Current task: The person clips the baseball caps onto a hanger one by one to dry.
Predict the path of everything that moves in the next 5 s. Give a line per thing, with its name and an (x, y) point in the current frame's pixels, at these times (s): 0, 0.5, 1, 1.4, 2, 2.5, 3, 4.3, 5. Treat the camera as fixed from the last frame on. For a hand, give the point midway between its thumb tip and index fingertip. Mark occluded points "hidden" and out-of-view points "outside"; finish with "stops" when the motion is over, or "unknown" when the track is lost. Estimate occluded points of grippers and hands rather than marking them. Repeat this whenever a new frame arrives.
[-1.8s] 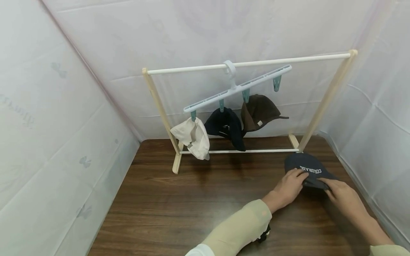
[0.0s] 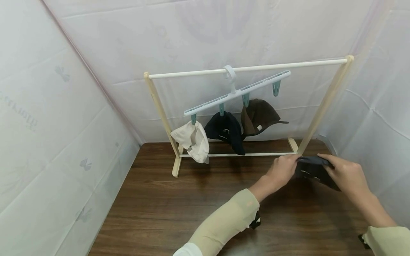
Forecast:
dark gray baseball cap: (314, 169) (310, 166) (305, 162) (301, 157) (297, 151) (295, 145) (294, 144) (293, 136) (292, 133)
left hand: (295, 159) (290, 155) (284, 150) (281, 147) (277, 142) (278, 130) (273, 124) (276, 116) (275, 111)
right hand: (317, 159) (315, 157) (306, 150) (304, 145) (300, 138) (297, 130) (297, 127) (297, 117) (296, 112)

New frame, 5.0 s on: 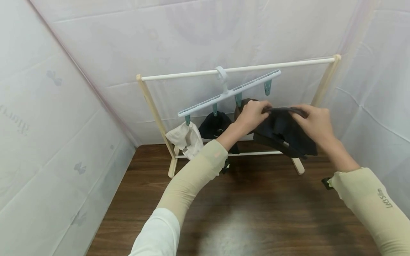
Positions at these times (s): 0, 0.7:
left hand: (267, 110) (264, 99)

